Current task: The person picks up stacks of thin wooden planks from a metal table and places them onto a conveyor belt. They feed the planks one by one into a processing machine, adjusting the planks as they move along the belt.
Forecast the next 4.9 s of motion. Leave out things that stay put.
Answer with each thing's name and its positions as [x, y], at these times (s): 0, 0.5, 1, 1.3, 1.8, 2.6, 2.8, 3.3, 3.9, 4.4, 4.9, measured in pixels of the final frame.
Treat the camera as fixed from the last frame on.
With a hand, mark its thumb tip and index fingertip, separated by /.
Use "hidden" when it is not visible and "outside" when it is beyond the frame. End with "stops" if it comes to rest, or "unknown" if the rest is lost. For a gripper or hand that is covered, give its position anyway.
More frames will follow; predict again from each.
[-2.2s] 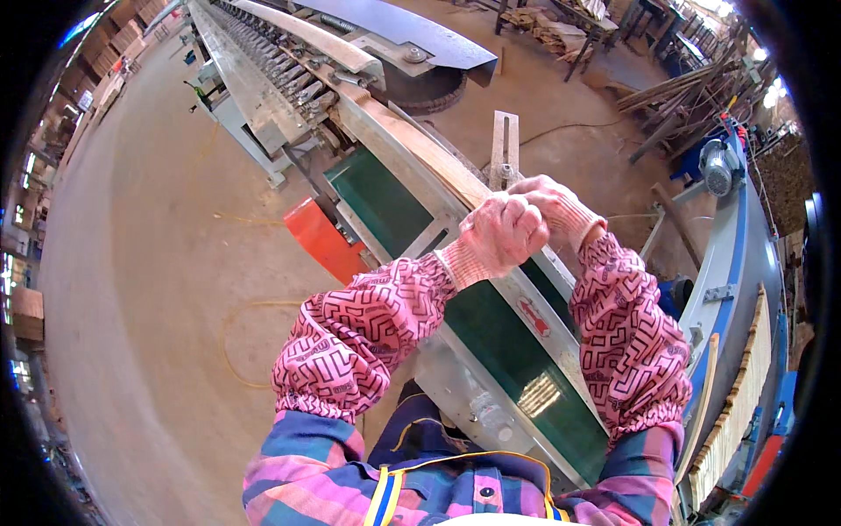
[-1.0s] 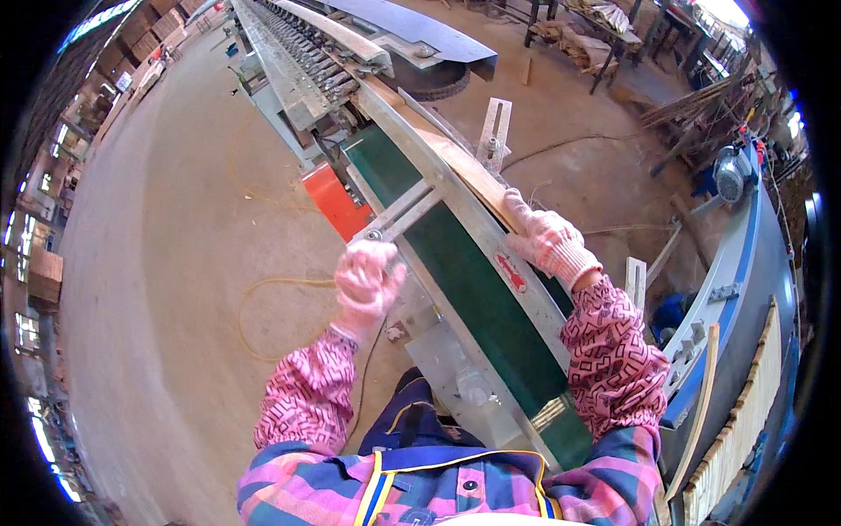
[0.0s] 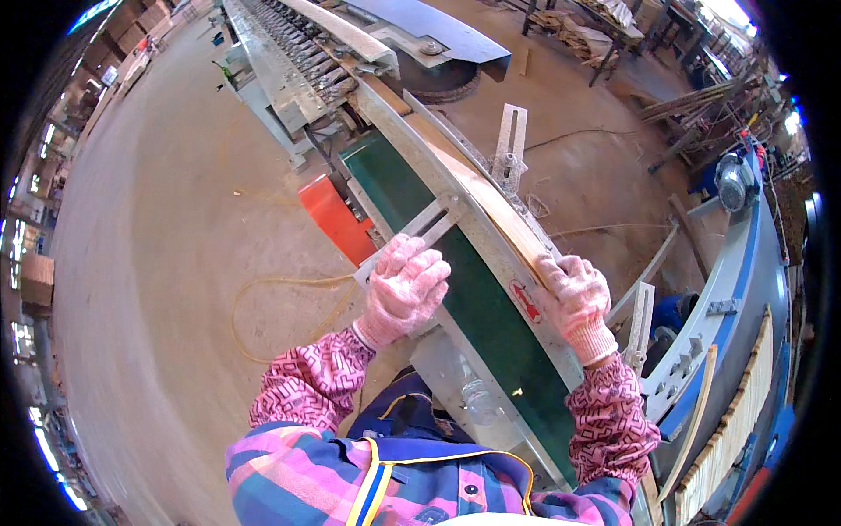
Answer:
finger-jointed wooden plank: [481, 192] [473, 182] [467, 171] [458, 164] [535, 197] [552, 221] [509, 177] [484, 154] [503, 186] stops
finger-jointed wooden plank: [699, 418] [699, 418] [699, 418] [699, 418] [699, 418] [706, 381] [683, 380] [625, 373] [617, 361] [611, 347] [613, 345]
left hand: [440, 284]/[448, 270] [444, 293]/[453, 277] [455, 299]/[467, 284] [455, 312]/[466, 298] [477, 303]/[489, 294] [569, 296]/[572, 285] [547, 250]/[543, 202] [545, 238]/[542, 190] [508, 317]/[518, 297] [522, 330]/[533, 310] [528, 333]/[544, 314]
right hand: [540, 290]/[545, 261] [535, 276]/[533, 252] [524, 258]/[527, 236] [520, 250]/[519, 232] [566, 292]/[574, 277] [678, 446]/[696, 435] [665, 450]/[690, 430] [634, 435]/[658, 405] [634, 431]/[656, 399] [634, 429]/[655, 389] [652, 414]/[656, 395]

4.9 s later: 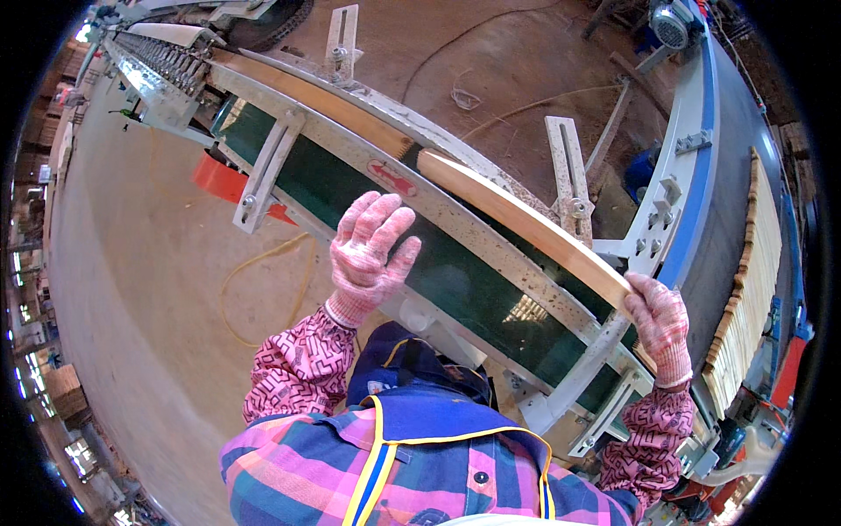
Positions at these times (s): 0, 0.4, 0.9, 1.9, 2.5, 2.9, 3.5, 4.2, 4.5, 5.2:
finger-jointed wooden plank: [532, 226] [526, 228] [532, 248] [512, 226] [513, 222] [514, 224] [512, 224] [582, 284] [560, 258] [587, 300]
left hand: [410, 242]/[410, 214] [424, 242]/[425, 214] [459, 285]/[469, 259] [470, 286]/[483, 256] [461, 287]/[472, 259] [457, 287]/[467, 260] [455, 288]/[465, 260] [510, 270]/[530, 244] [515, 246]/[547, 226] [550, 280]/[574, 269]
right hand: [628, 305]/[626, 278] [605, 320]/[623, 264] [625, 328]/[633, 313] [611, 321]/[615, 276] [603, 323]/[605, 263] [601, 321]/[606, 266] [601, 315]/[601, 265] [562, 291]/[569, 263] [560, 279]/[564, 246] [572, 304]/[580, 277]

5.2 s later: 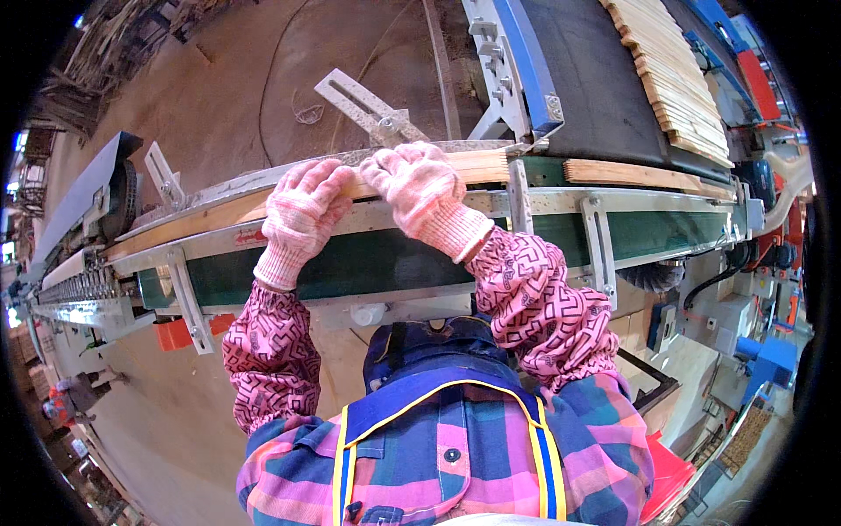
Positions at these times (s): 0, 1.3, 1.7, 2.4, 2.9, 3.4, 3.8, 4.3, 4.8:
finger-jointed wooden plank: [365, 181] [354, 210] stops
finger-jointed wooden plank: [644, 176] [604, 171] [607, 174] [595, 179] [600, 180] [584, 184] [557, 176] [559, 170] [563, 166]
left hand: [343, 198]/[345, 171] [497, 292]/[498, 281] [544, 303]/[545, 294] [541, 299]/[541, 290] [563, 286]/[567, 275] [595, 273]/[598, 260] [623, 261]/[620, 245] [610, 271]/[604, 254] [608, 277]/[601, 259]
right hand: [385, 191]/[367, 167] [670, 174]/[677, 165] [666, 193]/[658, 166] [653, 179]/[640, 161] [656, 183]/[645, 161] [645, 180]/[638, 165] [646, 184]/[629, 165] [652, 187]/[636, 161] [655, 187]/[639, 162]

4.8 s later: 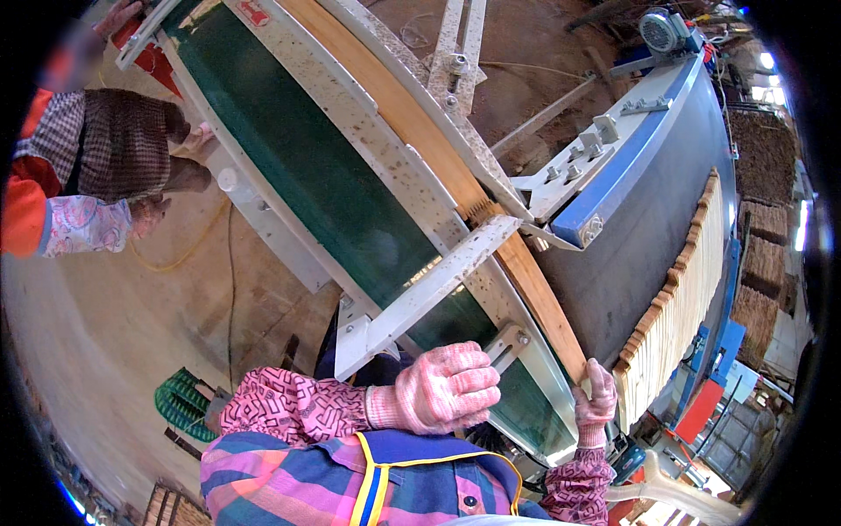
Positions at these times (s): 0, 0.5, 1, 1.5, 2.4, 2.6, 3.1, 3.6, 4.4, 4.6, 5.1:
finger-jointed wooden plank: [539, 296] [536, 294] [537, 295] [536, 295] [538, 297] [533, 289] [512, 270] [511, 290] [502, 293] [505, 300] [509, 293]
left hand: [482, 412]/[497, 393] [482, 415]/[497, 397] [480, 412]/[496, 395] [481, 412]/[496, 393] [482, 415]/[496, 396] [484, 412]/[494, 394] [483, 404]/[494, 386] [492, 402]/[499, 389] [490, 416]/[500, 407] [497, 404]/[507, 394] [495, 405]/[504, 398]
right hand: [575, 392]/[590, 363] [574, 391]/[587, 363] [573, 390]/[586, 363] [572, 390]/[587, 363] [574, 384]/[587, 360] [571, 383]/[584, 359] [558, 361]/[566, 343] [560, 358]/[557, 360] [556, 365]/[555, 356] [580, 359]/[555, 390] [570, 352]/[580, 339]

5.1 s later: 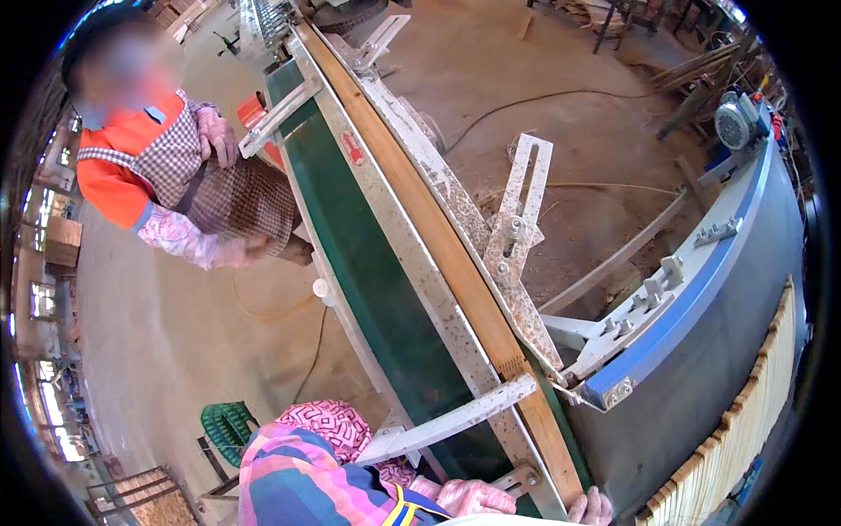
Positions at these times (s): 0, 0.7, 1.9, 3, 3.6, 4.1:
finger-jointed wooden plank: [436, 234] [436, 234] [436, 234] [466, 175] [437, 160] [436, 149]
finger-jointed wooden plank: [547, 434] [560, 427] [560, 450] [640, 461] [580, 462] [578, 451]
left hand: outside/[501, 523] [495, 522]/[506, 512] [459, 347]/[472, 325] [510, 308]/[537, 295] [484, 287]/[505, 272] [491, 291]/[517, 263]
right hand: [584, 498]/[598, 488] [575, 506]/[594, 489] [590, 499]/[587, 503] [567, 445]/[574, 414] [478, 372]/[539, 338] [538, 361]/[554, 331]

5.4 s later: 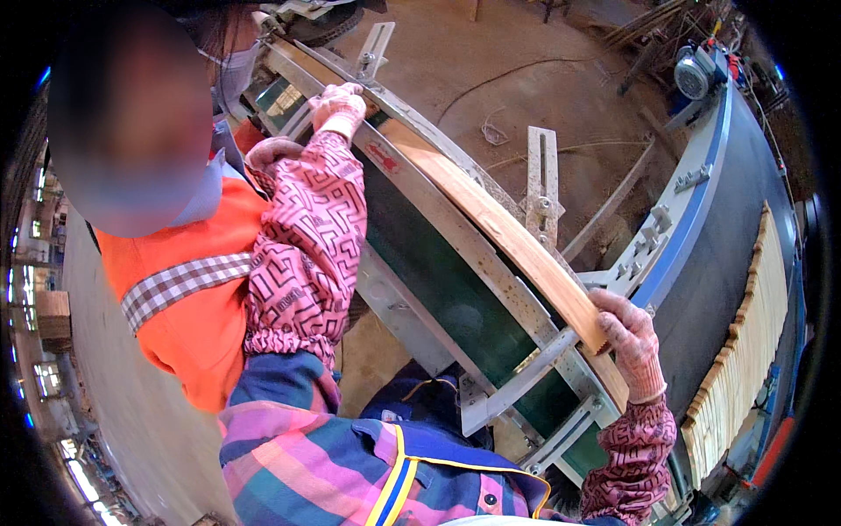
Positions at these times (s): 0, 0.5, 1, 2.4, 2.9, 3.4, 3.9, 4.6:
finger-jointed wooden plank: [315, 72] [334, 81] [334, 81] hidden hidden hidden hidden hidden
finger-jointed wooden plank: [506, 230] [471, 198] [464, 199] [494, 232] stops
finger-jointed wooden plank: [618, 392] hidden hidden [591, 384] [599, 378] [604, 375] [600, 377] [607, 374]
left hand: [349, 96]/[355, 89] [527, 257]/[540, 239] [527, 247]/[536, 221] [550, 423]/[568, 416] [603, 391]/[607, 364] [608, 388]/[601, 353] [607, 388]/[596, 356] [611, 378]/[603, 353]
right hand: [604, 323]/[594, 304] [563, 332]/[580, 275] [552, 325]/[569, 273] [650, 447]/[659, 449] [645, 443]/[652, 438] [640, 441]/[645, 438] [639, 437]/[643, 435] [648, 428]/[646, 434]

